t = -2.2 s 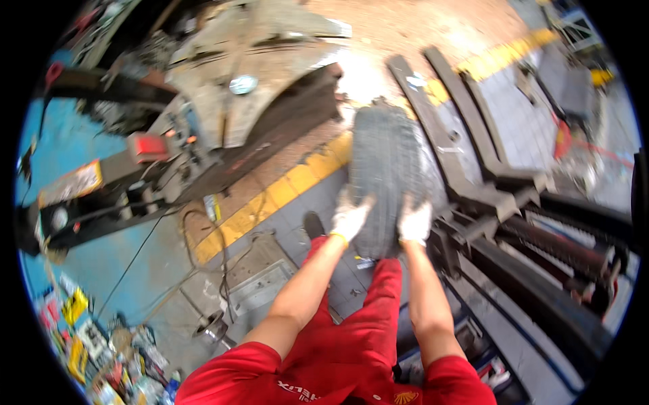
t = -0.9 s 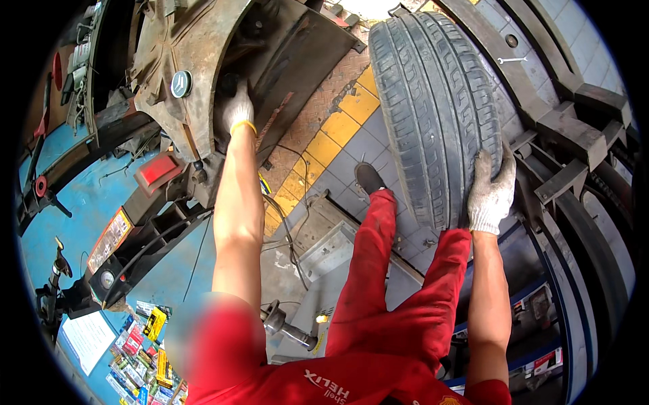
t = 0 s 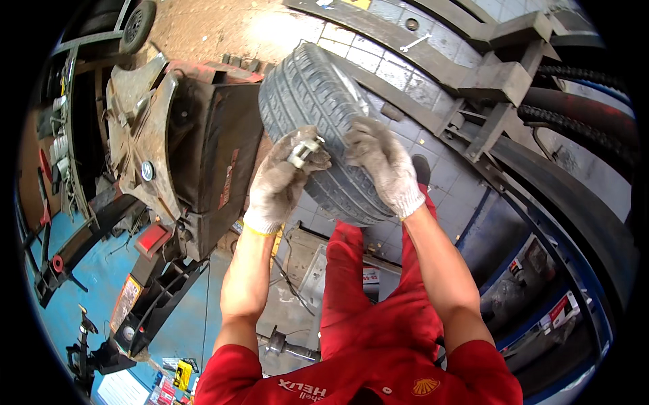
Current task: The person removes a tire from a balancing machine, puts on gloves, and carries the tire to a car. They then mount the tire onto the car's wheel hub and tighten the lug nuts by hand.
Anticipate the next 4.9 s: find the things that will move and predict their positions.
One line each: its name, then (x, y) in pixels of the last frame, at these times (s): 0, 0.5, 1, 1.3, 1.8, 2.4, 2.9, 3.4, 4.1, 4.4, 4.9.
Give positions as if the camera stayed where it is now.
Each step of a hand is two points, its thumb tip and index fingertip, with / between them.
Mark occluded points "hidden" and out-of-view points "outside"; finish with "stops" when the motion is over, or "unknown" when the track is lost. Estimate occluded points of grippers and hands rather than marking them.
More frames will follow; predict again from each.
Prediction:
car tire on silver alloy wheel: (327, 137) (367, 126) (360, 131) (336, 135) (313, 139) (303, 143) (309, 144) (308, 141) stops
round wheel center cap: (305, 152) (401, 132) (407, 124) (371, 129) (343, 142) (337, 146) (338, 147) (339, 151) (330, 132) stops
left hand: (288, 167)/(313, 129) (381, 139)/(372, 94) (331, 141)/(325, 108) (295, 164)/(290, 129) (280, 188)/(270, 154) (279, 196)/(267, 165) (279, 197)/(266, 170) (279, 203)/(266, 173) (281, 202)/(267, 174) (281, 197)/(269, 167) (286, 182)/(277, 150)
right hand: (357, 147)/(351, 121) (402, 147)/(401, 116) (418, 118)/(405, 122) (365, 126)/(372, 127) (337, 146)/(348, 140) (340, 153)/(343, 143) (349, 135)/(354, 136) (343, 112)/(358, 107) (362, 105)/(373, 101) (366, 131)/(371, 127) (354, 198)/(358, 177)

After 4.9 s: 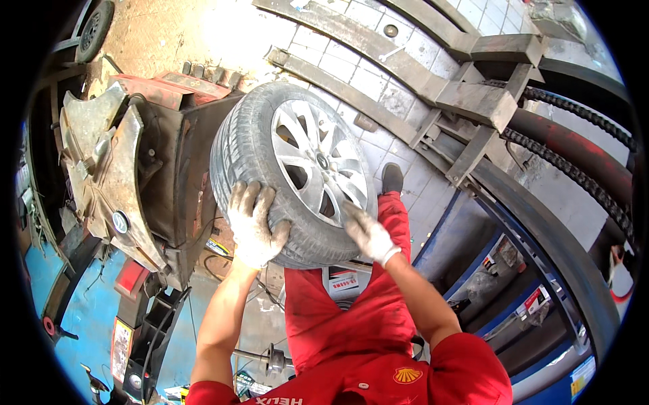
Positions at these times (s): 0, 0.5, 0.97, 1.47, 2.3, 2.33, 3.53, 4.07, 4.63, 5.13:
car tire on silver alloy wheel: (294, 174) (293, 175) (324, 164) (319, 129) (350, 21) (357, 15) outside outside hidden hidden
round wheel center cap: (121, 222) (121, 222) (121, 222) (121, 222) (126, 220) (127, 215) (80, 74) outside hidden hidden
left hand: (281, 223)/(270, 191) (311, 207)/(301, 169) (275, 217)/(297, 224) (266, 145)/(276, 136) (141, 231)/(124, 204) (140, 229)/(124, 202) (89, 74)/(90, 62) unknown
right hand: (346, 227)/(346, 204) (324, 260)/(355, 216) (338, 256)/(367, 220) (361, 172)/(393, 155) outside outside outside unknown

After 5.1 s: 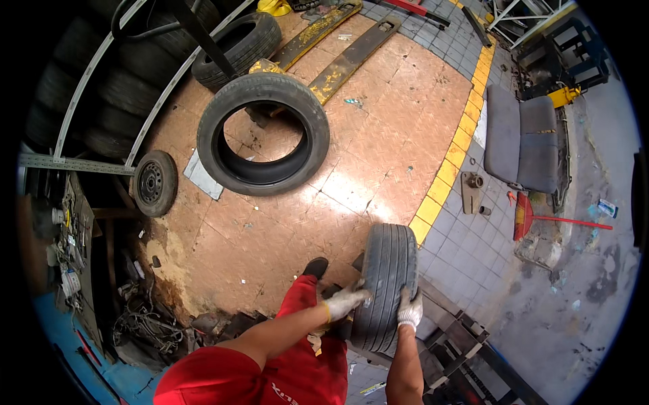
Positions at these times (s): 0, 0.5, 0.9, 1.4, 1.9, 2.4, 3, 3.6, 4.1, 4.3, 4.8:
car tire on silver alloy wheel: (385, 286) (415, 237) (438, 187) (463, 129) (478, 102) (502, 78) (495, 36) (489, 16) (482, 7) outside outside
round wheel center cap: (365, 299) (378, 267) (325, 218) (298, 135) (371, 13) outside outside outside outside stops
left hand: (368, 293)/(363, 285) (378, 258)/(380, 261) (327, 202)/(326, 207) (296, 121)/(298, 125) (370, 4)/(370, 11) outside outside outside outside stops
right hand: (405, 288)/(420, 288) (437, 256)/(452, 258) (423, 222)/(449, 231) (458, 133)/(481, 154) (487, 107)/(503, 129) (515, 79)/(518, 94) (503, 38)/(513, 49) (495, 13)/(501, 24) (487, 10)/(496, 21) outside/(490, 6) outside/(490, 4)

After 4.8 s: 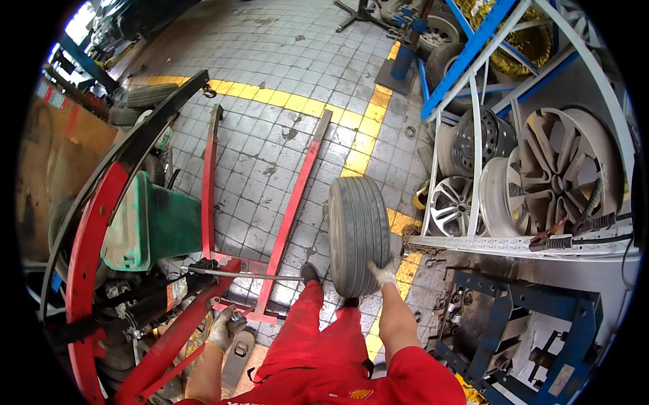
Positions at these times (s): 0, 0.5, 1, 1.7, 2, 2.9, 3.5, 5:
car tire on silver alloy wheel: (358, 236) (363, 195) (355, 165) (353, 124) (353, 105) (346, 66) (344, 37) (322, 1)
round wheel center cap: (236, 319) (251, 302) (265, 289) (226, 145) (237, 95) (247, 41) (254, 0) outside
left hand: (226, 311)/(232, 308) (238, 295)/(242, 290) (252, 280)/(257, 279) (219, 128)/(220, 147) (231, 84)/(233, 96) (245, 33)/(247, 43) outside/(255, 1) outside
right hand: (365, 263)/(391, 256) (372, 221)/(393, 218) (368, 162)/(388, 170) (369, 134)/(390, 141) (370, 96)/(388, 102) (356, 61)/(375, 64) (351, 40)/(374, 42) outside

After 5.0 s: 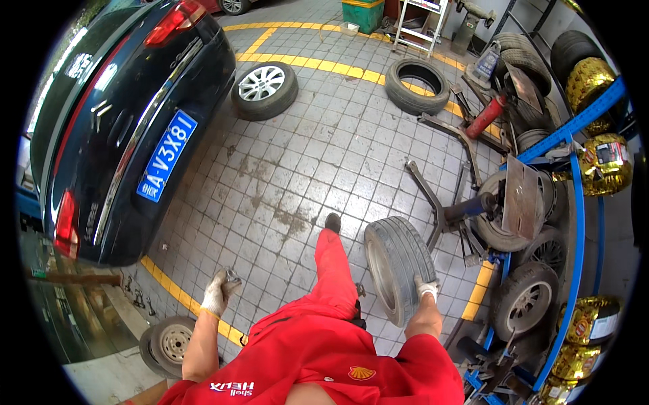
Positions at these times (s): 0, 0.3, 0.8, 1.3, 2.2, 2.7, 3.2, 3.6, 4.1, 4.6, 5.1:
car tire on silver alloy wheel: (400, 269) (394, 225) (375, 172) (361, 120) (342, 58) (335, 36) (320, 32) (309, 15) (296, 18) (279, 14) (269, 11)
round wheel center cap: (231, 277) (222, 234) (235, 172) (244, 82) (251, 30) (245, 33) outside outside (222, 17) (221, 22) (229, 21)
left hand: (220, 271)/(227, 270) (211, 225)/(217, 228) (230, 162)/(234, 166) (244, 72)/(244, 80) (249, 25)/(249, 30) (245, 28)/(245, 33) outside outside (219, 16)/(220, 19) (215, 21)/(218, 27) (223, 20)/(225, 26)
right hand: (417, 275)/(441, 280) (393, 202)/(416, 208) (403, 173)/(421, 186) (380, 104)/(396, 113) (350, 41)/(356, 49) (347, 29)/(357, 36) (337, 17)/(344, 24) (313, 5)/(322, 7) (302, 6)/(310, 9) (278, 2)/(286, 6) (271, 2)/(278, 2)

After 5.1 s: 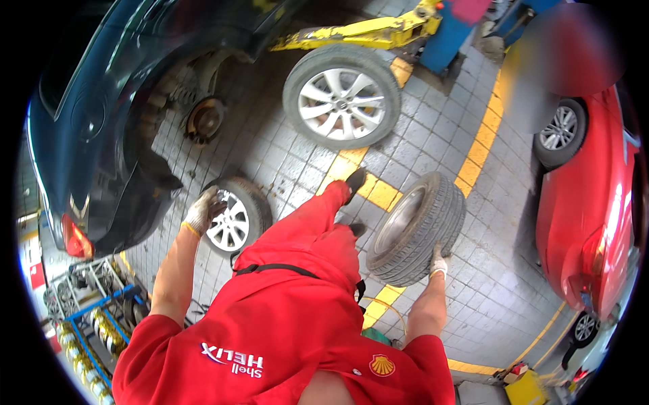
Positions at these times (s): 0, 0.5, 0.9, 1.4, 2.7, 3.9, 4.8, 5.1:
car tire on silver alloy wheel: (417, 229) (424, 224) (425, 229) (442, 212) (499, 123) (503, 47) (484, 9) (478, 6)
round wheel center cap: (219, 200) (238, 186) (262, 175) (351, 103) (524, 9) (518, 4) outside outside
left hand: (212, 189)/(218, 189) (233, 170)/(238, 171) (261, 158)/(266, 157) (357, 91)/(355, 98) (522, 15)/outside (522, 12)/outside outside outside
right hand: (436, 242)/(449, 251) (425, 245)/(440, 258) (420, 249)/(436, 262) (453, 223)/(464, 242) (504, 136)/(512, 149) (514, 42)/(517, 54) (497, 22)/(503, 23) (488, 12)/(500, 16)

